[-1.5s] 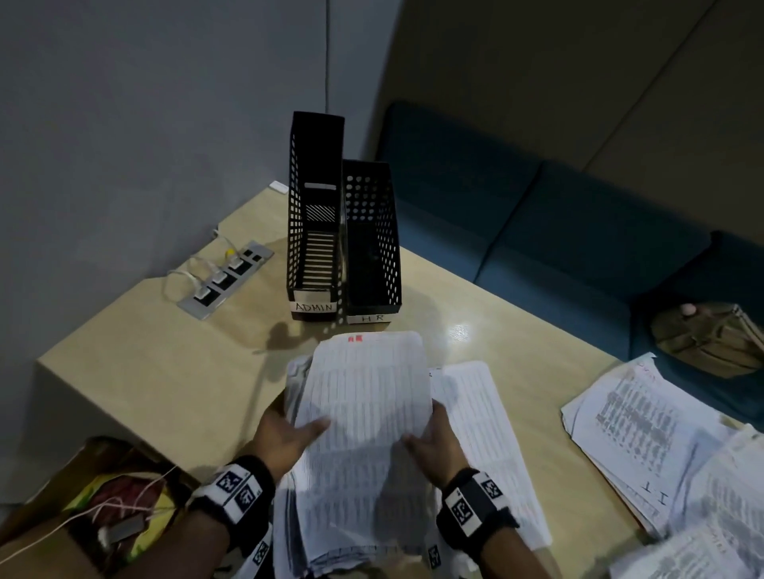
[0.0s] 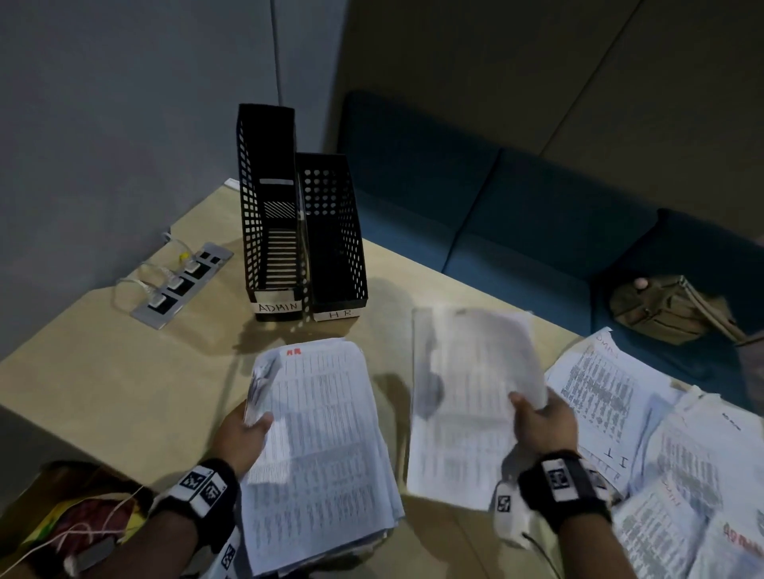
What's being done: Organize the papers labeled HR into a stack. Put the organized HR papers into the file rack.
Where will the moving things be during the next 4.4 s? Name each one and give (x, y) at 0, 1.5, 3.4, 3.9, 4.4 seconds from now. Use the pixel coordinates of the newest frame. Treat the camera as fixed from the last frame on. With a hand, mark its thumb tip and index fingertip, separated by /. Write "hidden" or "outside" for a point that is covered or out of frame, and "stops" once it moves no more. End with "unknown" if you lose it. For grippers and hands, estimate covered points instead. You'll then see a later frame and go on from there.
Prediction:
stack of HR papers: (320, 454) (443, 412) hidden (407, 314) (378, 190)
left hand: (270, 414)/(270, 401) (393, 401)/(412, 375) unknown
right hand: (515, 395)/(522, 395) (467, 412)/(473, 415) unknown

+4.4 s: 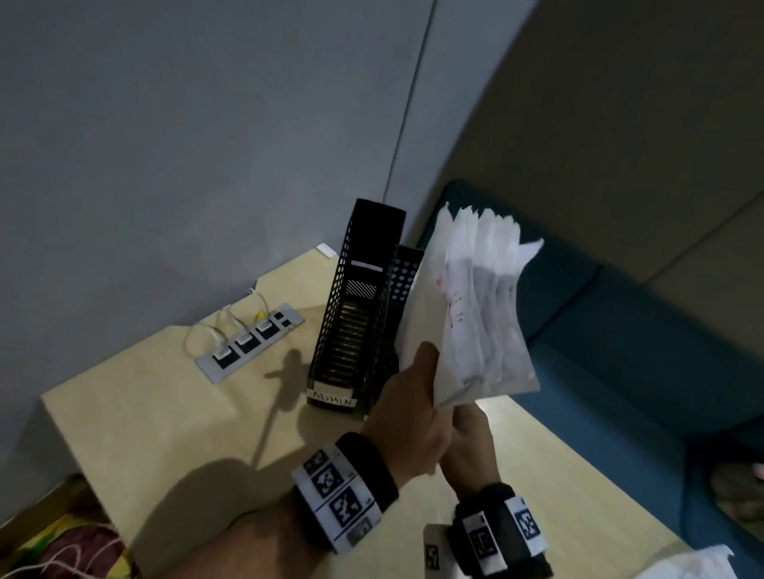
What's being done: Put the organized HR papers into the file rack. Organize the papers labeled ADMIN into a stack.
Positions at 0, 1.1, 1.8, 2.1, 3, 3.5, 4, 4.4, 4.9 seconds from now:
stack of HR papers: (472, 310) (429, 321) (455, 353) stops
left hand: (468, 386)/(451, 347) (407, 380)/(427, 352) outside outside outside outside outside outside outside
right hand: (424, 407)/(417, 399) (425, 469)/(403, 451) outside outside outside outside outside outside outside

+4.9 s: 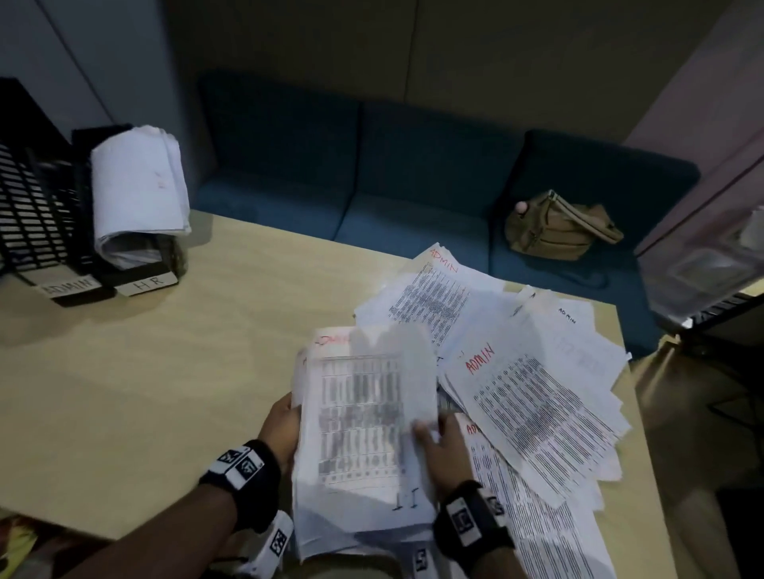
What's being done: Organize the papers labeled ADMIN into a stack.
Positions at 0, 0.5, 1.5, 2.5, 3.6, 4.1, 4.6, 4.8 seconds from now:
stack of ADMIN papers: (362, 448) (346, 458) (359, 453) (340, 436) (344, 470) (342, 451) (341, 443) (337, 444)
printed sheet with red ADMIN heading: (531, 412) (531, 412) (483, 422) (345, 418) hidden hidden hidden hidden
bunch of sheets with red ADMIN heading: (537, 525) (537, 525) (537, 525) (537, 525) (499, 511) (565, 405) (530, 383) (539, 363)
left hand: (323, 394)/(330, 400) (306, 386)/(305, 360) (313, 429)/(314, 419) (287, 374)/(288, 367) (306, 420)/(310, 394) (304, 408)/(313, 382) stops
right hand: (417, 427)/(422, 413) (398, 431)/(398, 390) (519, 399)/(529, 393) (392, 411)/(399, 398) (527, 484)/(571, 468) (609, 398)/(621, 425) (572, 387)/(586, 390) (596, 366)/(597, 374)

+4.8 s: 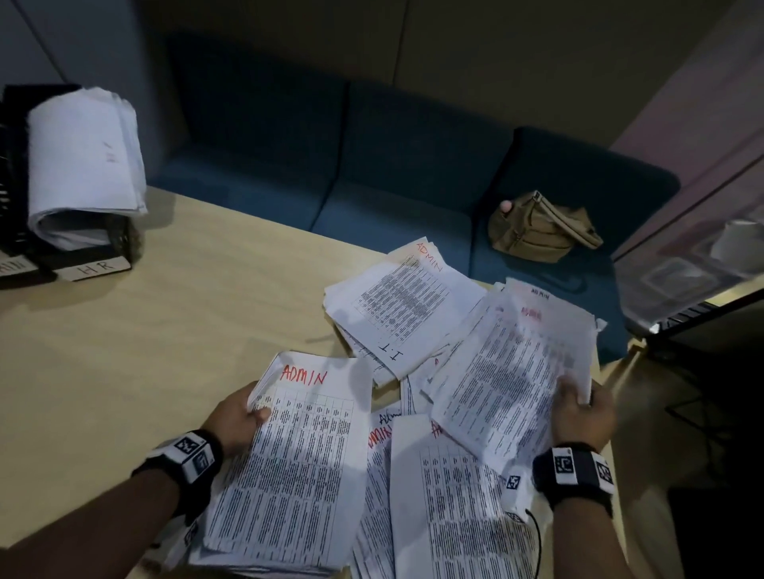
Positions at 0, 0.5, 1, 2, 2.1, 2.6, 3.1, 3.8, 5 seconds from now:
stack of ADMIN papers: (292, 463) (291, 458) (284, 462) (268, 489) (270, 488) (273, 484) (270, 467) (294, 472) (306, 492)
bunch of sheets with red ADMIN heading: (513, 376) (539, 323) (286, 452) hidden hidden hidden hidden hidden hidden
bunch of sheets with red ADMIN heading: (460, 513) (460, 513) (460, 513) (432, 522) (452, 515) (478, 466) (529, 424) (303, 455) hidden
printed sheet with red ADMIN heading: hidden hidden hidden hidden hidden hidden (424, 451) (424, 451) (461, 441)
left hand: (265, 411)/(275, 381) (258, 408)/(263, 392) (260, 409)/(245, 389) (251, 423)/(252, 379) (250, 424)/(253, 396) (249, 421)/(252, 399) (243, 405)/(248, 392) (277, 357)/(286, 342) (275, 434)/(277, 398)
right hand: (570, 379)/(570, 386) (612, 352)/(617, 343) (338, 411)/(357, 392) (470, 426)/(497, 414) (483, 468)/(527, 459) (516, 449)/(541, 457) (574, 416)/(574, 425) (367, 412)/(387, 391) (498, 456)/(537, 444)

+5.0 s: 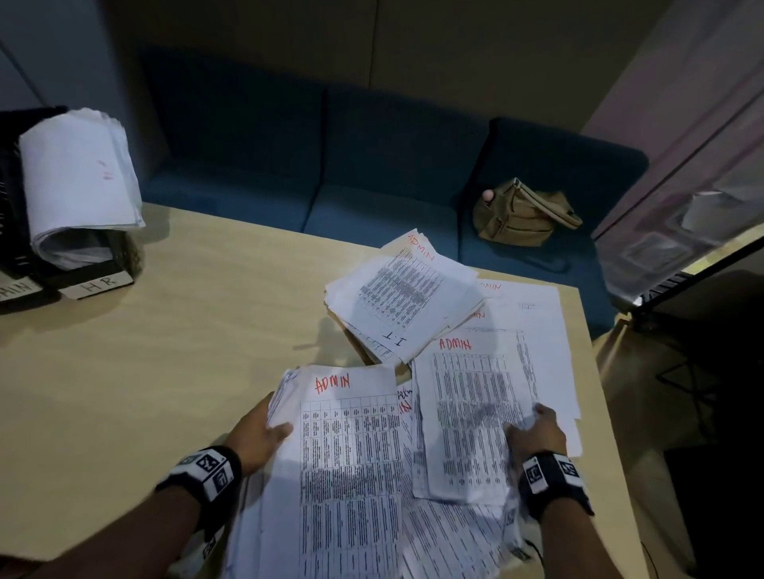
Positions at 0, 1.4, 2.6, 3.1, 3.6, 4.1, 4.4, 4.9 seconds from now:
stack of ADMIN papers: (328, 478) (319, 454) (307, 474) (307, 472) (326, 465) (317, 473) (316, 475) (314, 464)
printed sheet with red ADMIN heading: (468, 418) (325, 438) hidden hidden hidden hidden hidden hidden
bunch of sheets with red and black ADMIN headings: (448, 531) (448, 531) (460, 447) (498, 403) (326, 436) hidden hidden hidden
printed sheets with red ADMIN heading: hidden hidden hidden (497, 440) (497, 440) (497, 440) (497, 440) (489, 453)
left hand: (293, 426)/(291, 393) (291, 398)/(285, 367) (267, 401)/(270, 383) (265, 400)/(268, 384) (293, 377)/(282, 359) (299, 412)/(292, 365) (285, 406)/(294, 381) (276, 400)/(280, 370)
right hand: (505, 426)/(539, 411) (376, 431)/(387, 405) (526, 413)/(532, 416) (573, 365)/(569, 375) (395, 410)/(391, 396) (360, 377)/(362, 352) (424, 359)/(429, 341) (515, 429)/(536, 427)

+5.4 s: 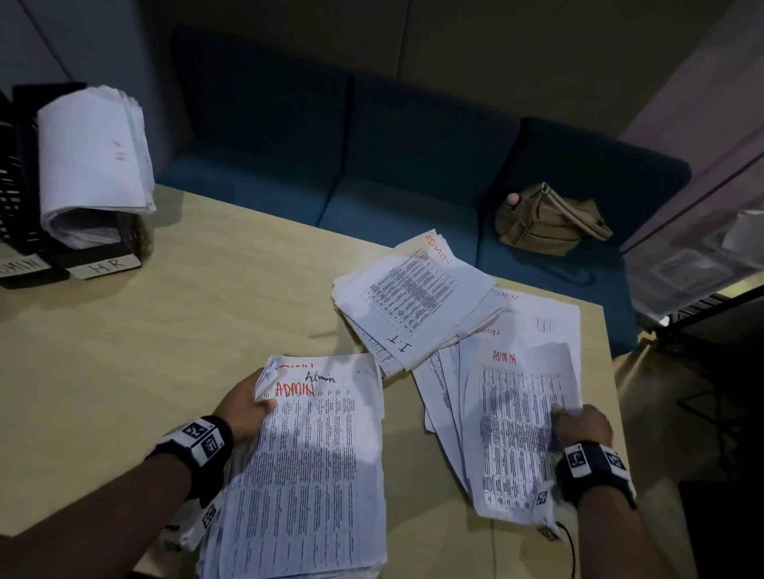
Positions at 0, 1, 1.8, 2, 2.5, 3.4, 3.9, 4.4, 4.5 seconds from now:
stack of ADMIN papers: (304, 472) (268, 494) (322, 507) (314, 486) (308, 479) (307, 473) (310, 471) (316, 471) (319, 469)
printed sheets with red ADMIN heading: (519, 430) (368, 441) (322, 504) hidden hidden hidden hidden hidden hidden
faintly printed sheets with black ADMIN heading: hidden (509, 407) (509, 407) (509, 407) (497, 445) (442, 452) (471, 412) (312, 473) (312, 471)
left hand: (273, 402)/(281, 367) (279, 410)/(281, 370) (306, 436)/(304, 404) (284, 428)/(283, 402) (275, 424)/(277, 400) (277, 425)/(281, 402) (277, 419)/(275, 404) (295, 397)/(282, 374) (295, 396)/(283, 373)
right hand: (556, 409)/(566, 428) (419, 411)/(427, 406) (316, 402)/(324, 368) (457, 373)/(476, 354) (521, 459)/(553, 429) (488, 432)/(518, 385) (524, 394)/(518, 399) (398, 449)/(406, 403) (397, 451)/(409, 402)

